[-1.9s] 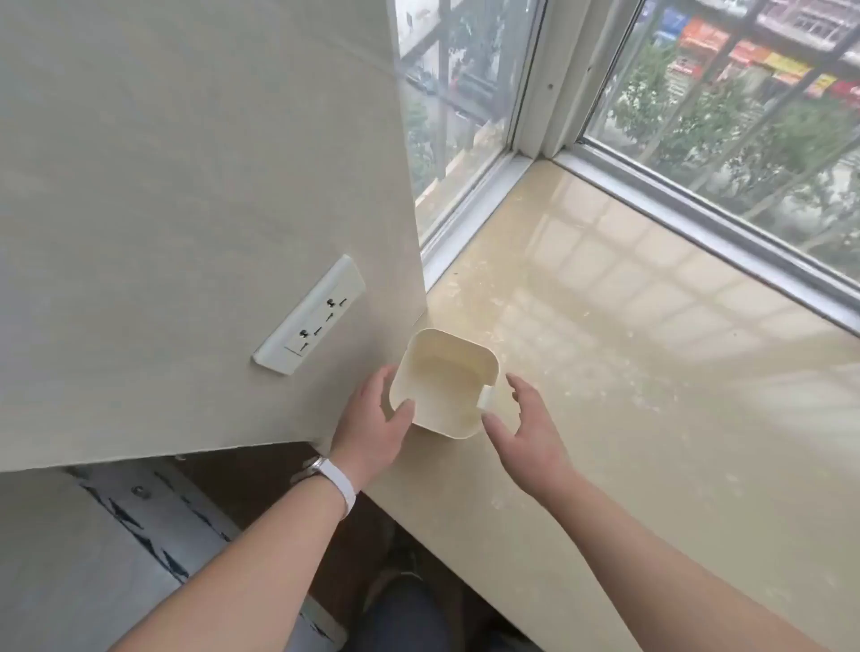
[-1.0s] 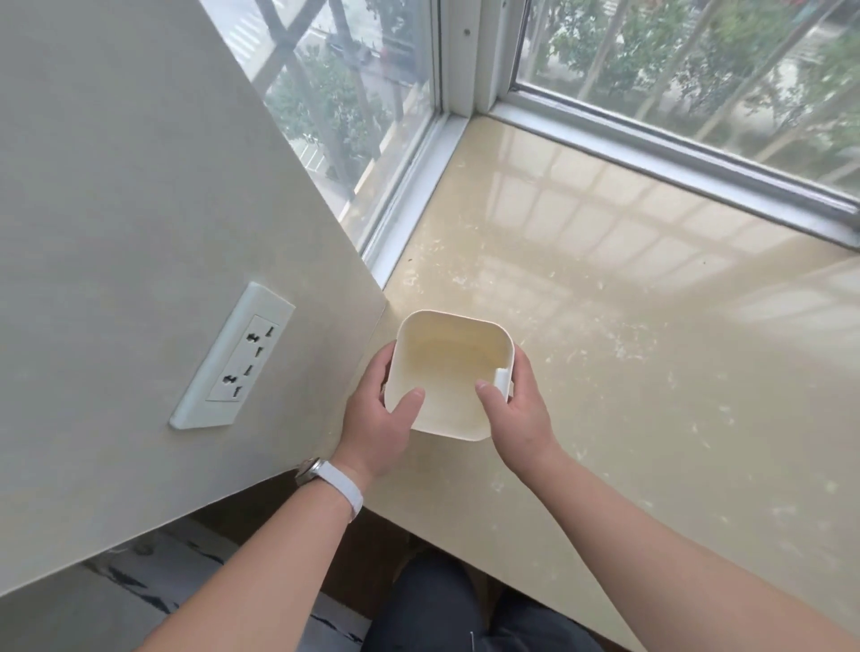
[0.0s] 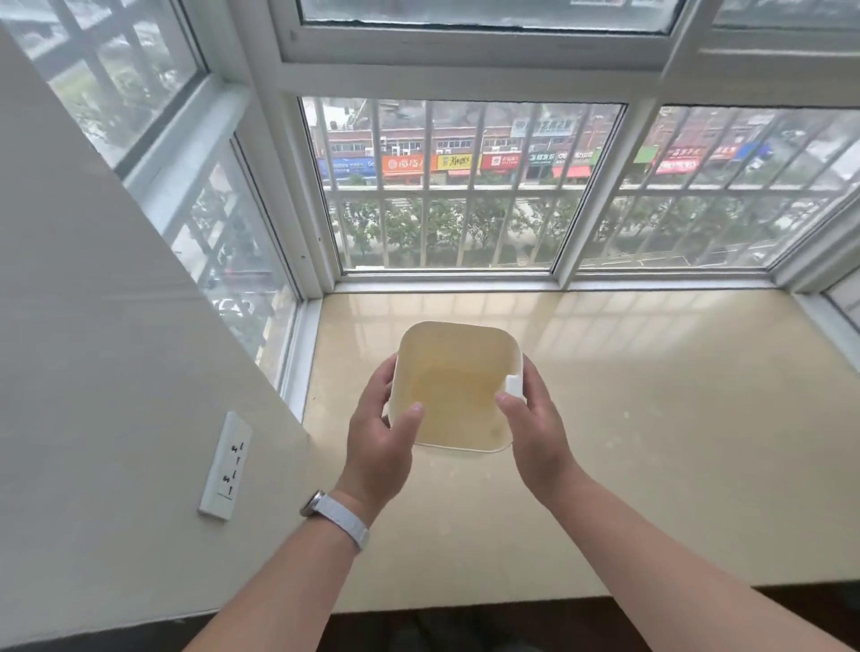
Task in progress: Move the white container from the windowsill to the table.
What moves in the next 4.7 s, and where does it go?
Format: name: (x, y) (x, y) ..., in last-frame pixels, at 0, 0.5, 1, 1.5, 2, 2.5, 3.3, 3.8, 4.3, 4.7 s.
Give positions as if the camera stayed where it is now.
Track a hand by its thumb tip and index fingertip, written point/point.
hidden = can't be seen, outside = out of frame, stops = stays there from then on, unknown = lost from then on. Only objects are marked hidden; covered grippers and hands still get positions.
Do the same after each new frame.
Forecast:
white plastic container: (456, 386) (662, 437) outside outside outside outside outside hidden hidden hidden
left hand: (419, 406)/(412, 355) (627, 445)/(611, 382) outside outside outside outside outside unknown
right hand: (498, 396)/(487, 350) (713, 454)/(702, 404) outside outside outside outside unknown

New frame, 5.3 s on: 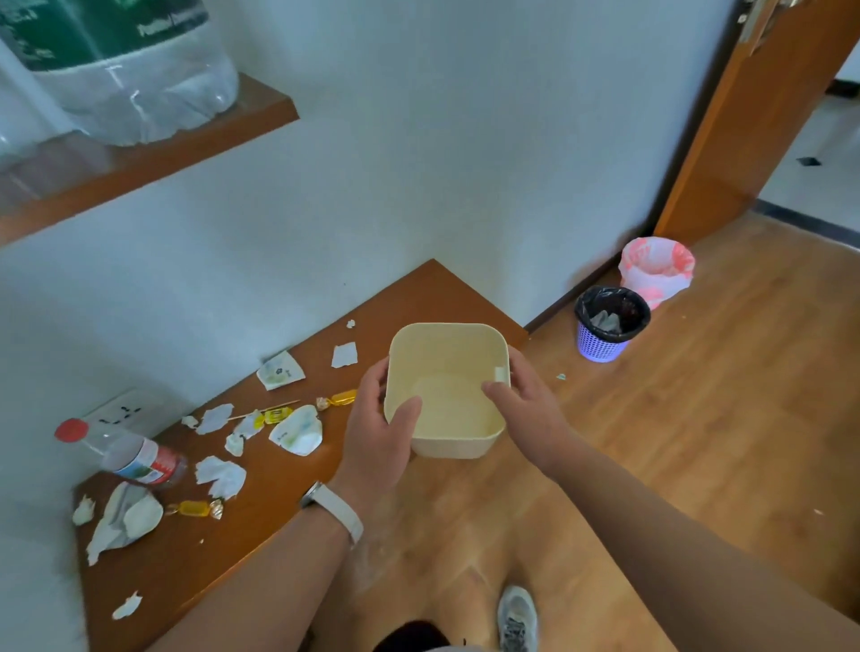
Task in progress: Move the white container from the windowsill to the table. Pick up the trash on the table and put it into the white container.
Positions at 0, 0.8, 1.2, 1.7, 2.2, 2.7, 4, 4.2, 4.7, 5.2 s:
white plastic container: (447, 389) (439, 276) (411, 262) stops
flattened paper cup piece: (297, 430) (297, 430) (297, 430) (297, 430) (297, 430) (297, 430) (297, 430) (299, 426) (304, 428) (322, 317)
orange candy wrapper: (340, 399) (340, 399) (340, 399) (340, 399) (340, 399) (340, 399) (340, 399) (338, 401) (342, 402) (345, 306)
left hand: (418, 395)/(399, 355) (414, 268)/(402, 253) (390, 259)/(376, 244) (394, 261)/(374, 252) (399, 264)/(379, 256) (394, 245)/(366, 256) (301, 427)/(275, 436) (304, 419)/(273, 438) (300, 426)/(295, 437) (318, 313)/(315, 318)
right hand: (487, 382)/(482, 342) (456, 256)/(459, 246) (431, 246)/(432, 228) (420, 244)/(414, 231) (422, 246)/(414, 236) (423, 226)/(410, 218) (343, 398)/(328, 386) (336, 405)/(325, 386) (342, 402)/(342, 394) (349, 310)/(350, 304)

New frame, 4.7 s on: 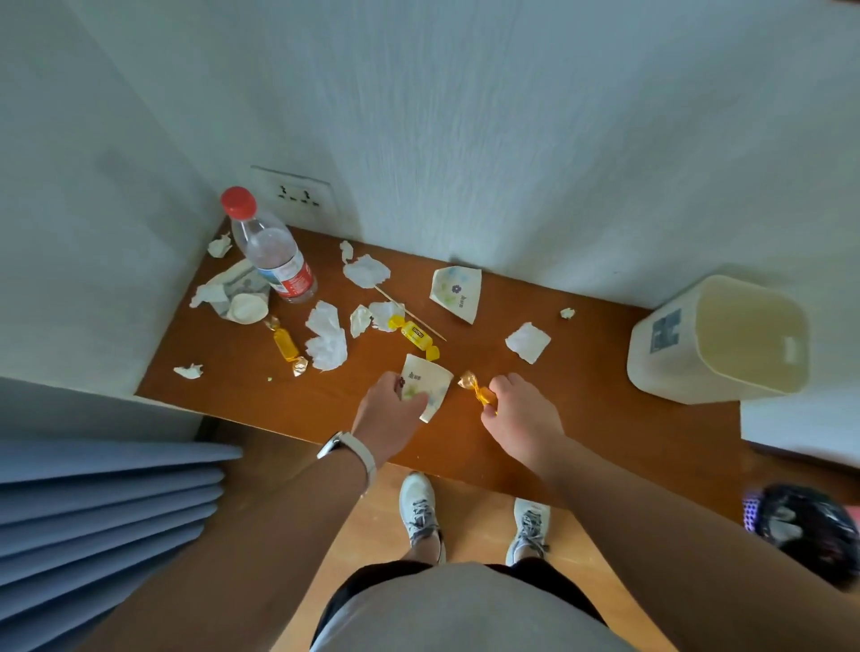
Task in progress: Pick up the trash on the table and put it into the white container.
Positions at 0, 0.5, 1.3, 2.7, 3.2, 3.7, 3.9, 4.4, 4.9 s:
flattened paper cup piece: (426, 386) (565, 322) (730, 331) hidden hidden hidden hidden hidden (691, 360)
orange candy wrapper: (480, 391) (604, 331) (768, 342) hidden hidden hidden hidden hidden hidden
yellow candy wrapper: (415, 336) (415, 336) (415, 336) (415, 336) (424, 349) (432, 357) (469, 346) (625, 317) (710, 334)
square white paper scrap: (528, 341) (528, 341) (528, 341) (528, 341) (512, 351) (525, 385) (556, 371) (700, 334) (788, 350)
left hand: (424, 390)/(411, 393) (571, 327)/(560, 322) (768, 337)/(752, 314) (412, 345)/(412, 317) (409, 355)/(422, 323) (429, 350)/(424, 340) (467, 341)/(461, 331) (649, 320)/(636, 311) (754, 329)/(749, 316)
right hand: (481, 402)/(489, 388) (605, 351)/(612, 340) (776, 351)/(776, 347) (523, 353)/(526, 324) (516, 357)/(517, 335) (531, 391)/(529, 391) (559, 376)/(559, 381) (702, 334)/(705, 346) (794, 342)/(784, 342)

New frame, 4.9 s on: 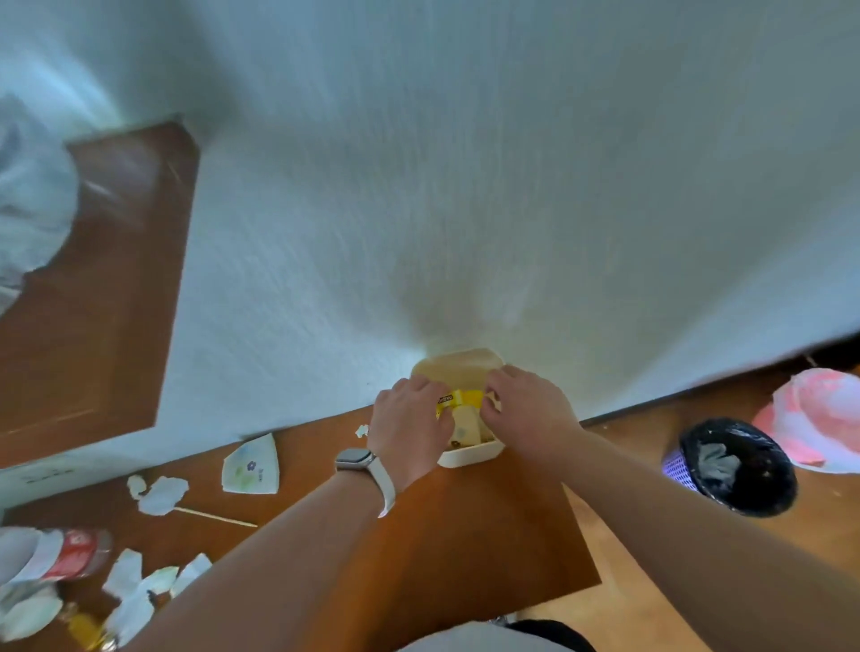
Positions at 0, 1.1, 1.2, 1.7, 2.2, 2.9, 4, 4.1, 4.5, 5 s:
yellow candy wrapper: (460, 399) (445, 414) (445, 414) (445, 414) (445, 414) (445, 414) (445, 414) (445, 414) (445, 414) hidden
flower-printed paper cup piece: (251, 467) (251, 467) (251, 467) (261, 468) (285, 469) (421, 383) (464, 420) stops
left hand: (447, 403)/(449, 387) (250, 494)/(251, 458) (246, 495)/(244, 455) (248, 503)/(254, 477) (268, 507)/(271, 496) (400, 422)/(400, 409) (321, 519)/(303, 481) (281, 559)/(260, 519) outside outside
right hand: (486, 394)/(488, 392) (327, 468)/(327, 443) (329, 468)/(327, 440) (360, 465)/(355, 453) (358, 494)/(355, 487) (485, 431)/(478, 417) (360, 484)/(351, 452) (322, 514)/(311, 479) outside/(142, 649) outside

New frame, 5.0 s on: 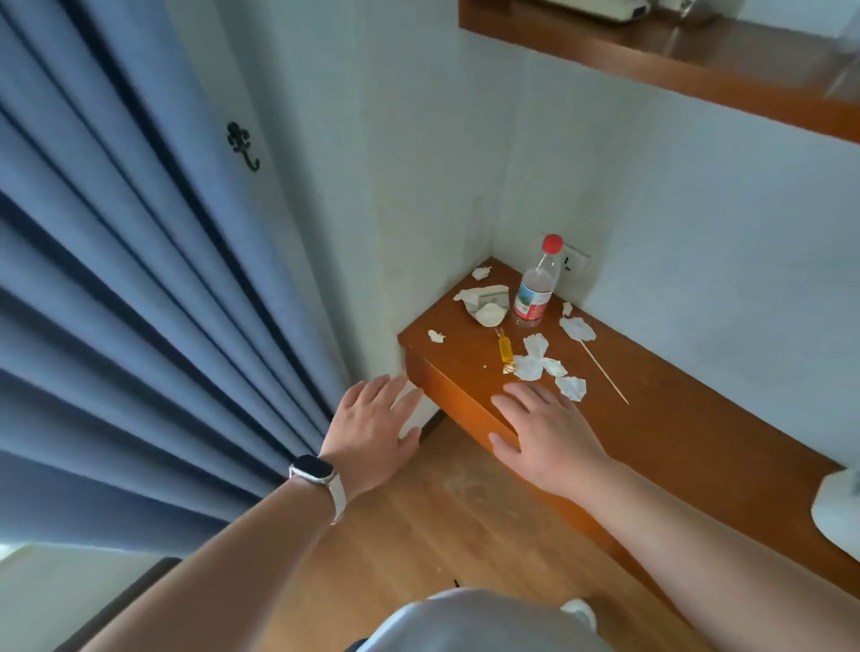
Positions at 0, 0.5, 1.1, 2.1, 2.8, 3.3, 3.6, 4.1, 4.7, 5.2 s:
small crumpled white paper scrap: (435, 336) (435, 336) (435, 336) (446, 335) (510, 326) (589, 359) (699, 404) outside hidden hidden
orange candy wrapper: (505, 350) (505, 350) (505, 350) (500, 335) (575, 358) (665, 425) (791, 484) outside outside hidden
left hand: (420, 421)/(421, 385) (402, 390)/(403, 359) (429, 347)/(432, 331) (447, 332)/(451, 330) (513, 325)/(523, 317) (592, 358)/(602, 355) (707, 406)/(715, 402) outside outside outside
right hand: (492, 428)/(493, 393) (479, 399)/(485, 370) (493, 346)/(498, 332) (491, 341)/(505, 330) (560, 362)/(573, 360) (646, 421)/(660, 418) (777, 474)/(795, 473) outside outside outside

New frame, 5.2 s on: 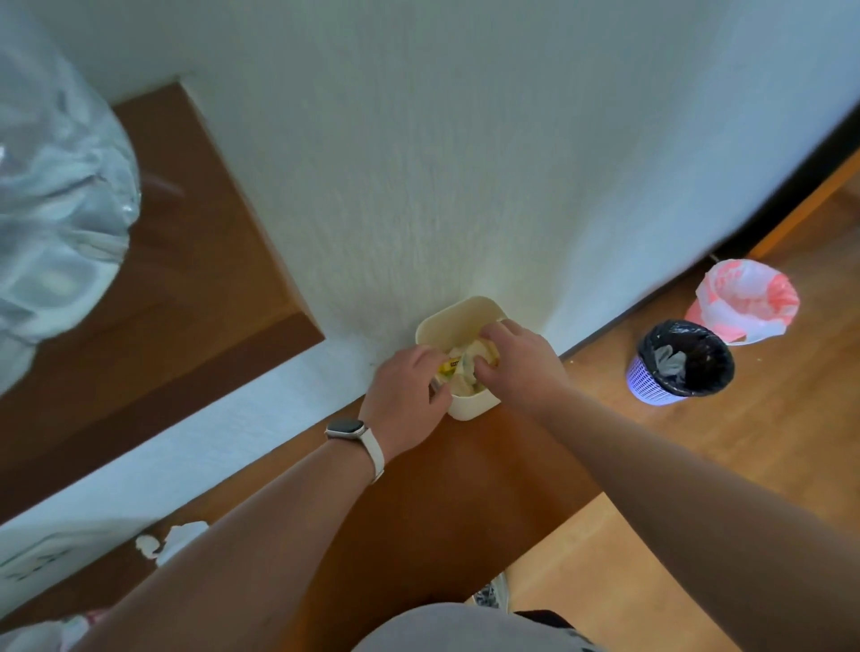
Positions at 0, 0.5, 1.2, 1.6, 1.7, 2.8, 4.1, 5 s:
long white tissue scrap: outside outside outside outside outside outside (451, 370) hidden
crumpled white tissue scrap: (242, 619) (242, 619) (242, 619) (242, 619) (240, 617) outside (481, 355) hidden
left hand: (446, 381)/(445, 358) (356, 458)/(341, 413) outside outside outside outside (436, 372)/(444, 370) (440, 366)/(437, 343)
right hand: (477, 356)/(479, 336) (385, 434)/(376, 391) outside/(226, 613) (247, 649)/(235, 604) outside/(242, 606) outside (499, 368)/(502, 370) (474, 359)/(475, 354)

